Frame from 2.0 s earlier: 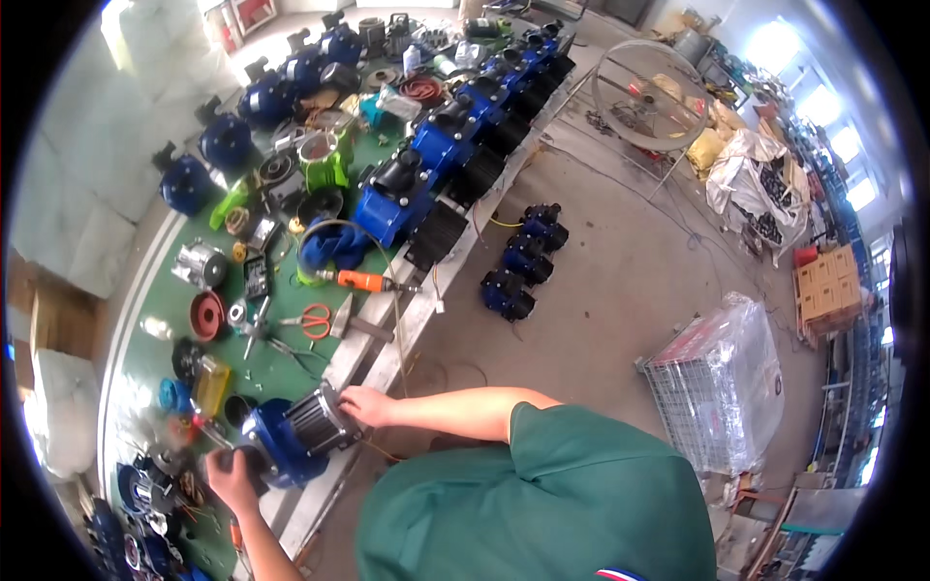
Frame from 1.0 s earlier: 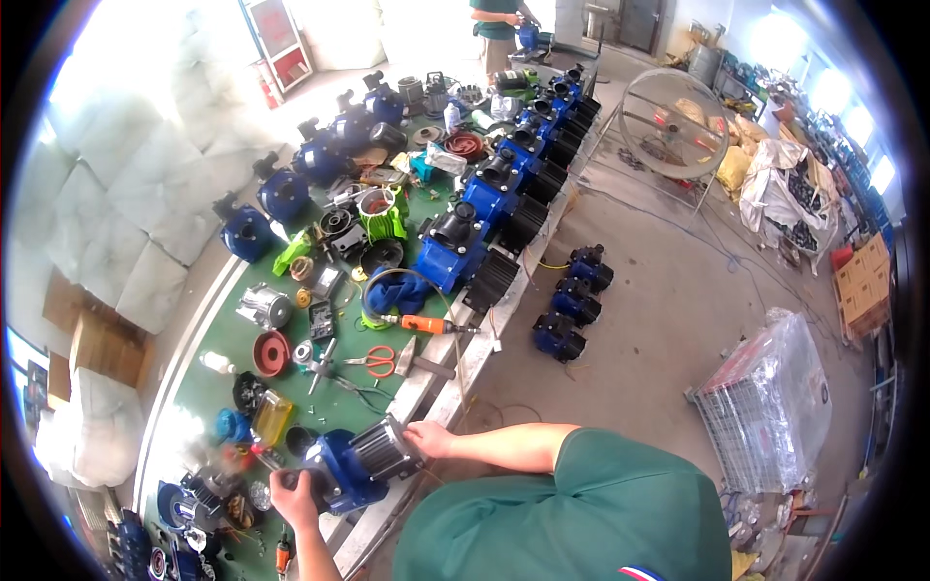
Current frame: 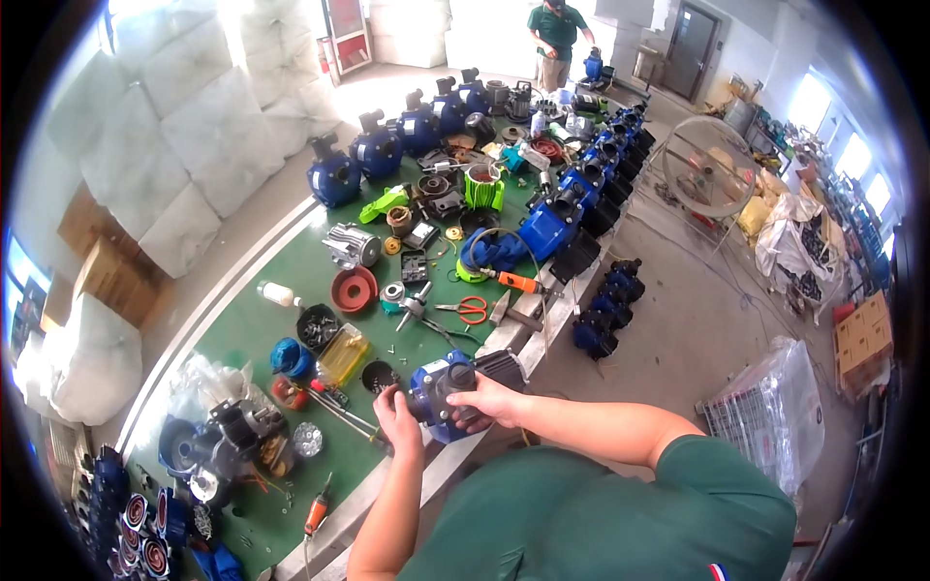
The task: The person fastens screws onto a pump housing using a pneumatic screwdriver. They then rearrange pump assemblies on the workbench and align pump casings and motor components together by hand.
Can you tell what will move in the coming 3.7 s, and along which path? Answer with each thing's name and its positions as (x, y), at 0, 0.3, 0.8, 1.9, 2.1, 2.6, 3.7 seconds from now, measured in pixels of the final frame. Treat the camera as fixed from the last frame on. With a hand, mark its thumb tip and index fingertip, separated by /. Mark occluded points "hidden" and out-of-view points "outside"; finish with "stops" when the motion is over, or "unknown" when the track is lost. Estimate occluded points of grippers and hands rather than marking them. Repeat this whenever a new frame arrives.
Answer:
blue and black water pump: (453, 392) (463, 393) (627, 399) (716, 398) (726, 397) (707, 303) (637, 230)
left hand: (401, 391)/(401, 385) (406, 398)/(424, 399) (546, 397)/(546, 390) (625, 242)/(620, 238) (641, 190)/(638, 183) (643, 156)/(642, 149) (639, 152)/(638, 147)
right hand: (449, 394)/(450, 389) (460, 400)/(459, 388) (643, 401)/(641, 403) (736, 442)/(730, 445) (740, 408)/(734, 411) (712, 317)/(711, 318) (641, 256)/(640, 258)

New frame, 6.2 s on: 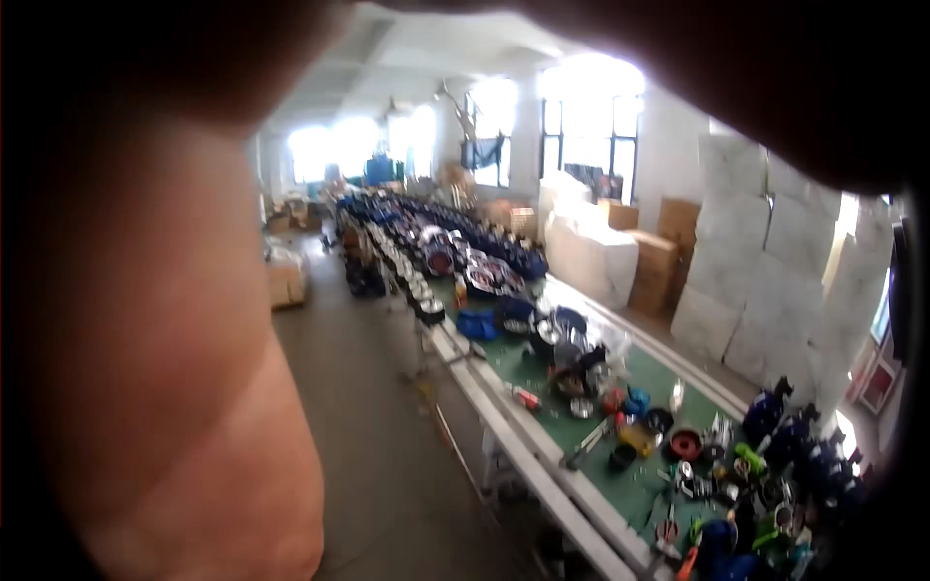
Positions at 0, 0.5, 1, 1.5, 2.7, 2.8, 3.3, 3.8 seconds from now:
right hand: outside outside outside outside (776, 576)/outside stops

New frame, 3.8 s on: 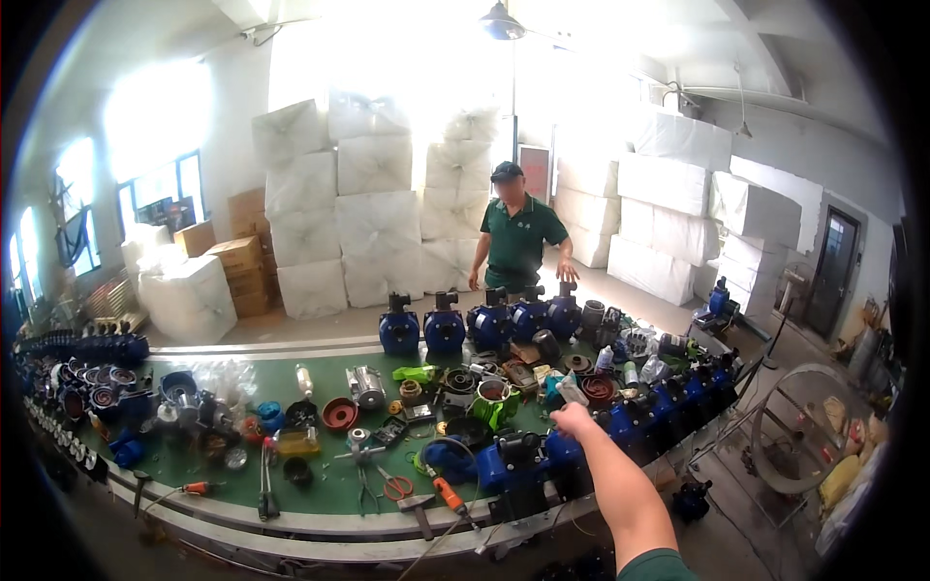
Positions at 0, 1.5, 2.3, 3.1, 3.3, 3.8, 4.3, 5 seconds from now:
right hand: (552, 414)/(558, 425) (541, 442)/(545, 433) (555, 466)/(557, 457) (623, 444)/(633, 430) (580, 491)/(593, 476) (567, 454)/(568, 451) (560, 446)/(554, 449) (522, 449)/(536, 448)

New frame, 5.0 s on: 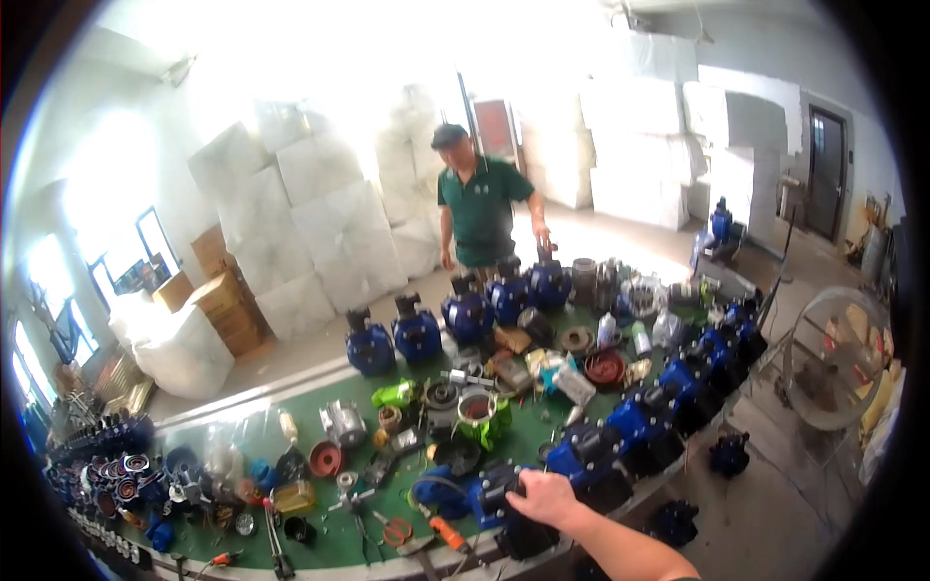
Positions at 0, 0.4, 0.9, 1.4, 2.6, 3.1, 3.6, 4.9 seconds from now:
right hand: (508, 494)/(527, 487) (509, 496)/(527, 483) (484, 467)/(490, 454) (527, 560)/(525, 540) (541, 515)/(546, 501) (510, 489)/(530, 462) (504, 494)/(516, 475) (518, 465)/(521, 463)

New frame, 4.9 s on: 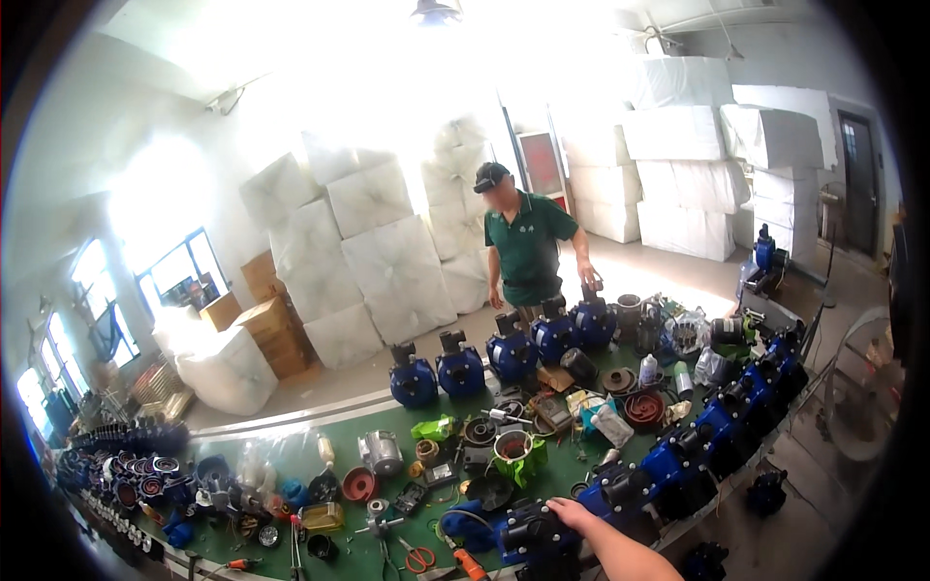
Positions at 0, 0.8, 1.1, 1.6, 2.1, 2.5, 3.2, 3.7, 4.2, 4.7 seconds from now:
right hand: (550, 500)/(554, 497) (544, 514)/(551, 510) (537, 526)/(550, 516) (550, 523)/(558, 511) (540, 480)/(558, 469) outside outside outside outside unknown

